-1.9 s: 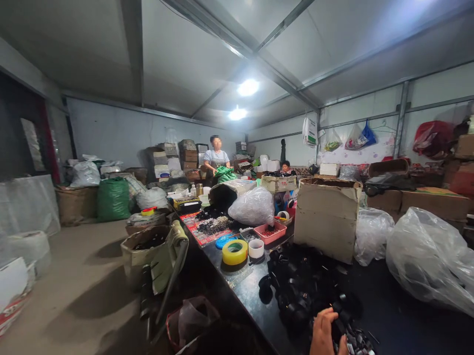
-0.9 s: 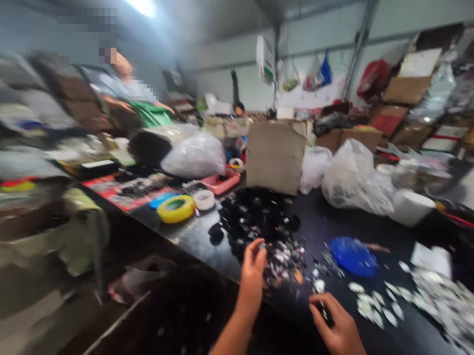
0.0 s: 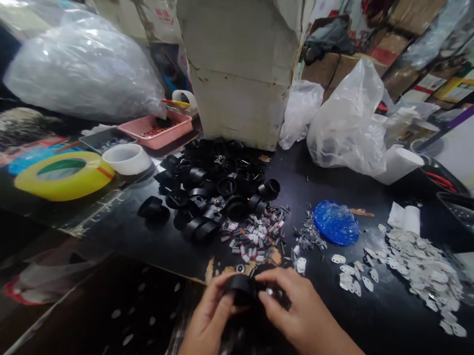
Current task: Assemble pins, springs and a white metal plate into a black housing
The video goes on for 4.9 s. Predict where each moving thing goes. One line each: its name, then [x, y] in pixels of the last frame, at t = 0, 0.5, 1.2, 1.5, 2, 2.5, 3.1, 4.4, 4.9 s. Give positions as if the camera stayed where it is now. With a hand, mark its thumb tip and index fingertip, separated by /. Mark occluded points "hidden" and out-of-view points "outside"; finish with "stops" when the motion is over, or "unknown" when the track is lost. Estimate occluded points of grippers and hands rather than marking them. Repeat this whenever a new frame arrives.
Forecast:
black round housing: [240, 289] [222, 274] [220, 268] [220, 268] [237, 257] [248, 274] [249, 262] [268, 256] [269, 257]
slim metal-tipped hand tool: [273, 292] [261, 259] [262, 233] [278, 280] [262, 261] [274, 279] [272, 257] [359, 246] [342, 227]
small grey pin with red ring: hidden hidden hidden hidden hidden hidden hidden [339, 235] [333, 224]
left hand: [233, 285]/[235, 275] [223, 272]/[220, 260] [217, 267]/[220, 255] [220, 266]/[222, 255] [237, 255]/[238, 245] [246, 272]/[247, 258] [249, 257]/[248, 250] [271, 257]/[264, 241] unknown
right hand: [266, 291]/[257, 281] [263, 259]/[259, 259] [257, 237]/[256, 242] [276, 285]/[269, 292] [265, 261]/[263, 259] [272, 275]/[263, 271] [282, 248]/[287, 254] [340, 238]/[340, 242] [337, 223]/[338, 225]

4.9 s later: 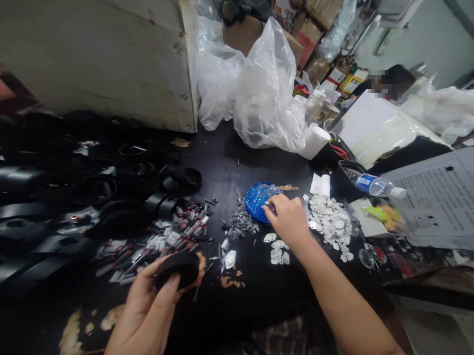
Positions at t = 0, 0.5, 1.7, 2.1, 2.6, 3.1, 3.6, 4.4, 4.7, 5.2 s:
black round housing: [180, 272] [180, 274] [196, 321] [169, 300] [158, 286] [164, 305] [171, 321] [166, 310] [165, 344] [162, 304]
slim metal-tipped hand tool: [272, 208] [279, 212] [235, 293] [223, 238] [218, 267] [202, 287] [213, 292] [210, 304] [206, 333] [214, 256]
small grey pin with red ring: [264, 207] [260, 211] [204, 322] hidden hidden hidden hidden hidden hidden hidden
right hand: [267, 205]/[268, 207] [264, 210]/[266, 216] [202, 317]/[204, 320] [214, 238]/[214, 242] [199, 270]/[195, 274] [178, 295]/[173, 293] [170, 328]/[187, 316] [208, 321]/[190, 305] outside [218, 254]/[219, 259]

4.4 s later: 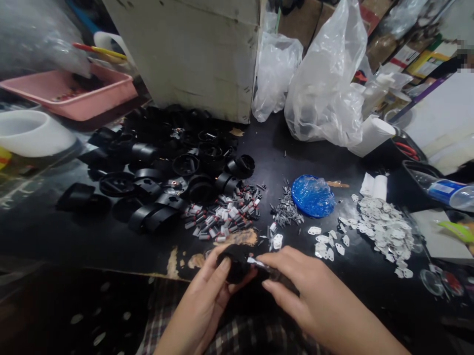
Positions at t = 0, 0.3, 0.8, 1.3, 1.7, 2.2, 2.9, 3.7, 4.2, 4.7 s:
black round housing: [233, 264] [234, 288] [230, 259] [234, 257] [253, 254] [255, 258] [259, 253] [251, 250] [241, 258] [230, 267]
slim metal-tipped hand tool: [268, 270] [270, 290] [263, 233] [273, 258] [277, 268] [272, 273] [317, 232] [289, 263] [282, 282] [270, 309]
left hand: [231, 252]/[236, 241] [230, 288]/[232, 272] [230, 255]/[232, 244] [234, 253]/[233, 239] [248, 264]/[241, 246] [259, 272]/[257, 255] [253, 255]/[250, 244] [247, 257]/[252, 248] unknown
right hand: [267, 283]/[252, 266] [266, 307]/[256, 310] [267, 232]/[267, 237] [260, 254]/[258, 258] [264, 256]/[259, 262] [264, 258]/[261, 268] [311, 230]/[310, 229] [269, 259]/[271, 265] unknown

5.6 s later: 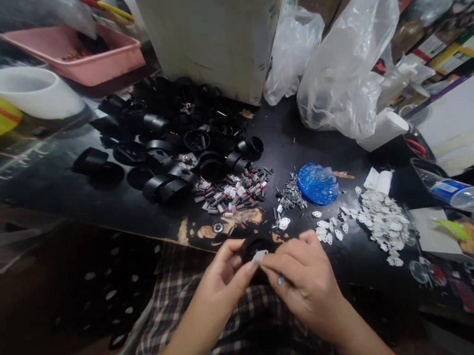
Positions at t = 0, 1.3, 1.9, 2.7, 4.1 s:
black round housing: [257, 254] [254, 256] [253, 258] [231, 206] [220, 234]
white metal plate: [260, 256] [257, 260] [255, 262] [233, 203] [216, 234]
left hand: [257, 256]/[255, 246] [254, 268]/[259, 256] [252, 270]/[255, 254] [213, 194]/[224, 192] [201, 224]/[213, 218]
right hand: [270, 263]/[259, 265] [264, 270]/[261, 272] [267, 271]/[261, 265] [227, 215]/[234, 192] [206, 246]/[217, 214]

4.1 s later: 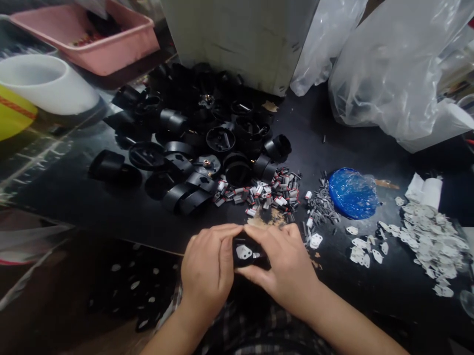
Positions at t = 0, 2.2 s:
right hand: [234, 268]/[244, 229] [240, 260]/[243, 229]

